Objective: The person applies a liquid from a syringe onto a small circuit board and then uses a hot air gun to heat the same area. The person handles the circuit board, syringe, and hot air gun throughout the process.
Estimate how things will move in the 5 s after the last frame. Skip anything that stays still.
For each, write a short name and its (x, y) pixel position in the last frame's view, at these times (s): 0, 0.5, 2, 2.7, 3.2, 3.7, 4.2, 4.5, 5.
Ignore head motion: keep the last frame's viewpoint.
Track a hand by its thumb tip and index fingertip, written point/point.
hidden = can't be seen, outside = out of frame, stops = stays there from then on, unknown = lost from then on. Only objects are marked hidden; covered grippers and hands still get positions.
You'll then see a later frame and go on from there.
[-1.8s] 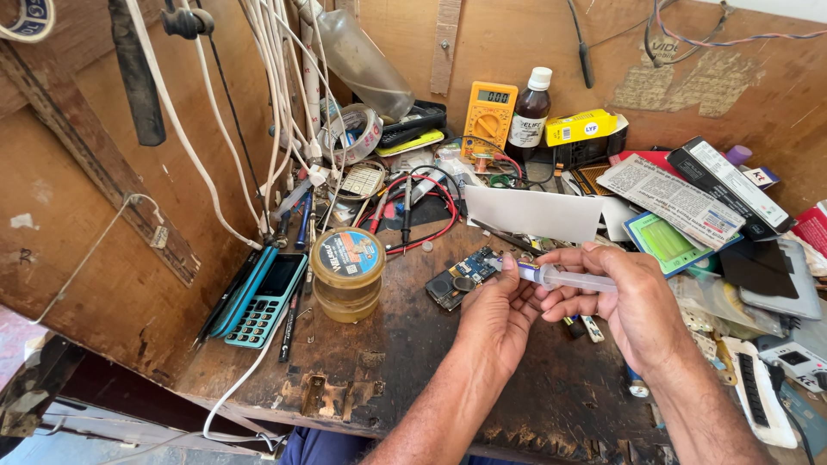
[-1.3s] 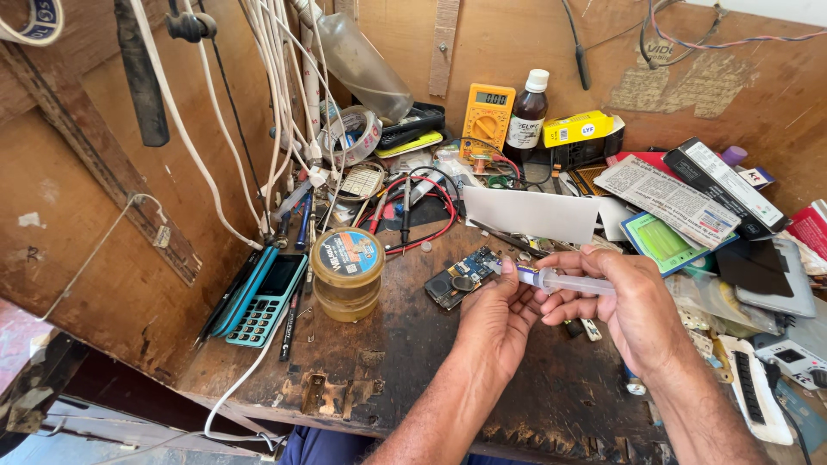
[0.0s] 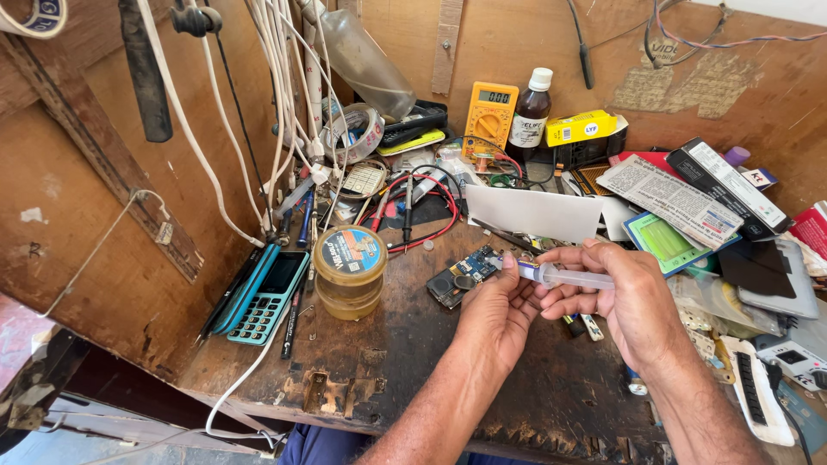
flux syringe barrel with purple label: (527, 270) (527, 272) (529, 270) (530, 272) (527, 269) (532, 273) (536, 275) (531, 272) (544, 279)
clear plastic syringe plunger: (579, 278) (579, 279) (581, 278) (582, 280) (579, 275) (583, 282) (588, 284) (582, 282) (598, 294)
syringe needle tip: (491, 260) (492, 261) (494, 261) (494, 262) (492, 259) (495, 263) (499, 263) (496, 262) (507, 266)
left hand: (506, 256)/(525, 267) (507, 258)/(523, 267) (507, 255)/(525, 266) (509, 258)/(526, 269) (507, 254)/(523, 266) (510, 259)/(525, 270) (514, 259)/(531, 271) (509, 258)/(527, 269) (522, 262)/(541, 273)
right hand: (598, 239)/(549, 262) (599, 240)/(549, 263) (600, 238)/(550, 261) (601, 239)/(553, 264) (598, 236)/(549, 260) (601, 239)/(553, 264) (605, 244)/(557, 268) (601, 241)/(551, 264) (619, 252)/(567, 273)

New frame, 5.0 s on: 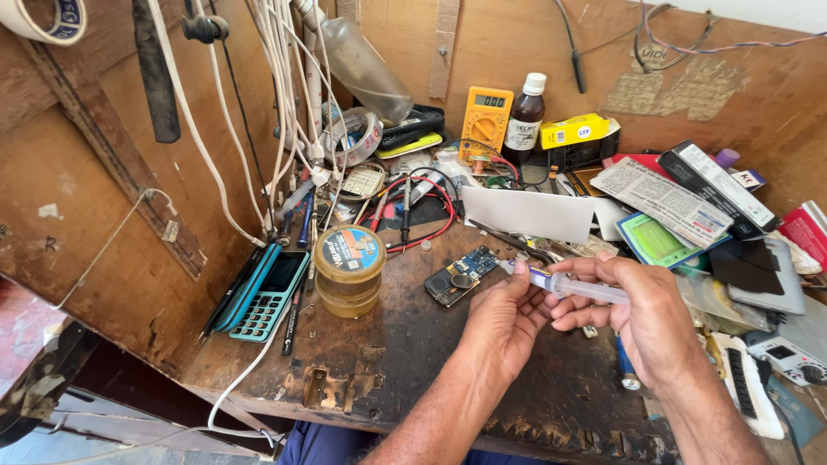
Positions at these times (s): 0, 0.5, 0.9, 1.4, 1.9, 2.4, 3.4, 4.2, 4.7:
flux syringe barrel with purple label: (539, 278) (541, 283) (538, 286) (533, 282) (484, 227) hidden hidden (504, 267) (514, 288)
clear plastic syringe plunger: (591, 291) (598, 300) (593, 299) (577, 313) (580, 320) (564, 314) (560, 321) stops
syringe needle tip: (503, 265) (507, 271) (503, 272) (495, 249) (498, 210) hidden hidden (523, 240) (537, 261)
left hand: (517, 261)/(536, 272) (521, 268)/(540, 281) (518, 268)/(536, 282) (524, 261)/(532, 273) (496, 237)/(482, 238) (441, 261)/(444, 257) (445, 277)/(449, 272) (511, 287)/(493, 277) (521, 306)/(508, 290)
right hand: (610, 249)/(560, 271) (616, 260)/(564, 278) (610, 258)/(561, 279) (590, 314)/(567, 300) (576, 328)/(569, 309) (563, 327)/(559, 306) (557, 327)/(551, 312) (541, 325)/(552, 309) (548, 286)/(543, 270)

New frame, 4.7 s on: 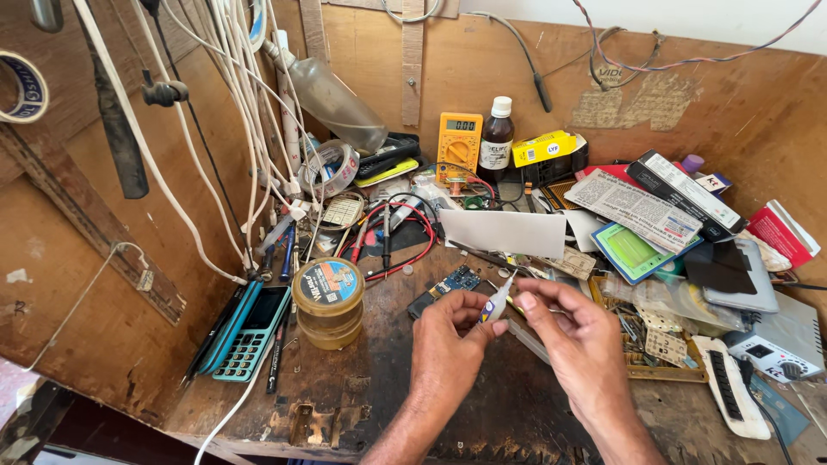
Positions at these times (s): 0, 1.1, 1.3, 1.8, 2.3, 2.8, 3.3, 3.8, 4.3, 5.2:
flux syringe barrel with purple label: (494, 307) (489, 309) (465, 305) (419, 306) (393, 302) (421, 284) (447, 281) (452, 289) (456, 285) (448, 278)
syringe needle tip: (509, 282) (525, 277) (490, 286) (479, 311) stops
small translucent cap: (408, 269) (408, 269) (408, 269) (408, 269) (430, 256) (453, 242) (464, 259) (468, 266) (467, 263) (460, 259)
left hand: (501, 325)/(488, 310) (493, 323)/(490, 307) (475, 322)/(466, 305) (442, 323)/(427, 307) (423, 315)/(410, 306) (444, 298)/(433, 289) (465, 297)/(453, 286) (468, 304)/(453, 293) (470, 304)/(457, 296) (462, 290)/(452, 284)
right hand: (526, 304)/(520, 288) (532, 285)/(524, 274) (507, 300)/(505, 289) (505, 268)/(505, 260) (402, 272)/(412, 261) (451, 244)/(448, 230) (472, 265)/(462, 249) (479, 269)/(465, 257) (473, 263)/(464, 255) (474, 267)/(460, 251)

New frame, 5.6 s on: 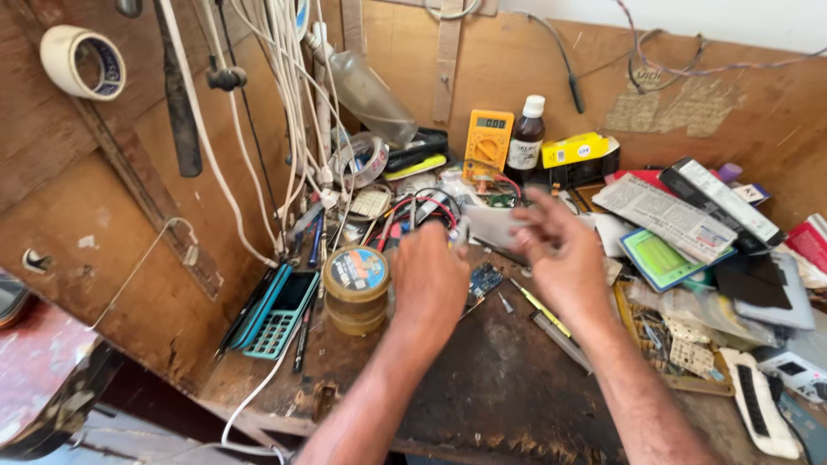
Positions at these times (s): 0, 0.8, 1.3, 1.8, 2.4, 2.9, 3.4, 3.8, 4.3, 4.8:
flux syringe barrel with purple label: (460, 235) (436, 250) stops
black hot air gun with red hose: hidden hidden hidden hidden (47, 44) hidden hidden hidden hidden (405, 306)
left hand: (457, 250)/(444, 246) (481, 289)/(481, 269) (474, 314)/(459, 286) (462, 341)/(443, 319) outside unknown
right hand: (521, 233)/(522, 197) (548, 330)/(573, 320) (529, 316)/(551, 305) (503, 300)/(519, 292) (551, 271)/(567, 274) (532, 270)/(549, 266) (521, 273)/(579, 220) (546, 265)/(646, 191) (605, 289)/(688, 242) (587, 367)/(694, 341)

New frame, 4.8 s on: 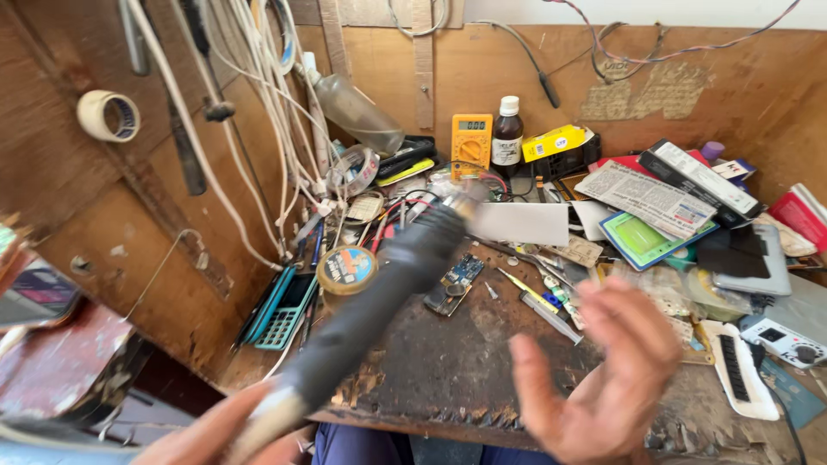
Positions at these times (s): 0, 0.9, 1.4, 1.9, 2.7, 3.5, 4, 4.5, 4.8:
small blue circuit board: (455, 283) (444, 254) (453, 262) (452, 256) (448, 245) (448, 244) (448, 243) (438, 225) (438, 235)
black hot air gun with red hose: (381, 297) (504, 167) (521, 168) (526, 188) (514, 195) (531, 208) (520, 206) (521, 206) (524, 190)
left hand: (316, 402)/(290, 362) (459, 292)/(429, 251) (436, 297)/(425, 247) (435, 290)/(430, 244) (452, 281)/(442, 244) (451, 289)/(444, 273) (450, 285)/(443, 274) (457, 281)/(449, 267) (500, 289)/(481, 283)
right hand: (513, 330)/(588, 296) (466, 171)/(486, 163) (479, 151)/(483, 166) (481, 166)/(478, 192) (475, 174)/(477, 204) (486, 167)/(490, 185) (471, 168)/(475, 185) (474, 164)/(480, 181) (474, 152)/(474, 168)

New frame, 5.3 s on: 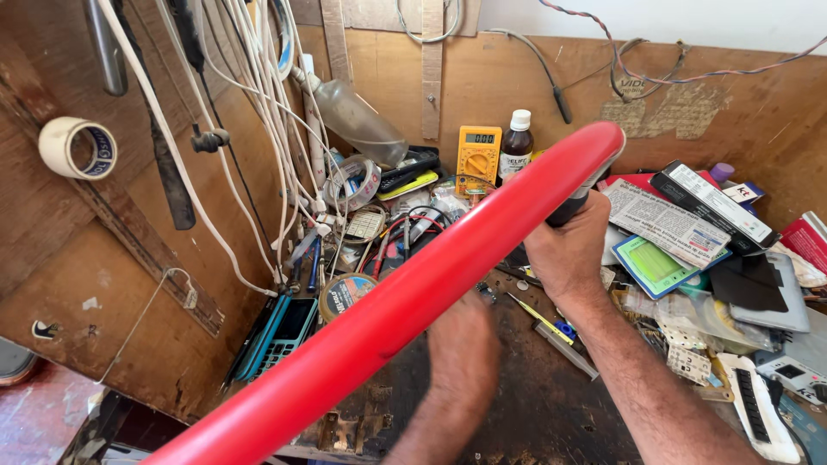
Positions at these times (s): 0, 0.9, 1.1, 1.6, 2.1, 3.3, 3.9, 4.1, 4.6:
flux syringe barrel with purple label: (427, 264) (427, 264) (427, 264) (427, 264) (427, 264) hidden hidden (486, 247) (481, 266)
black hot air gun with red hose: (566, 209) (577, 219) (578, 210) (565, 230) (601, 297) (436, 176) (409, 178) (420, 183) (431, 196)
left hand: (475, 308)/(469, 290) (437, 254)/(431, 230) (461, 256)/(457, 242) (602, 381)/(585, 350) (553, 393)/(516, 331) (466, 226)/(447, 229) (441, 217)/(432, 237) (456, 227)/(443, 241) (475, 247)/(454, 250)
right hand: (511, 190)/(507, 197) (532, 199)/(526, 216) (529, 194)/(539, 212) (523, 223)/(556, 219) (544, 306)/(567, 299) (478, 299)/(488, 300) (438, 268)/(459, 277) (483, 253)/(485, 271) (511, 263)/(505, 271)

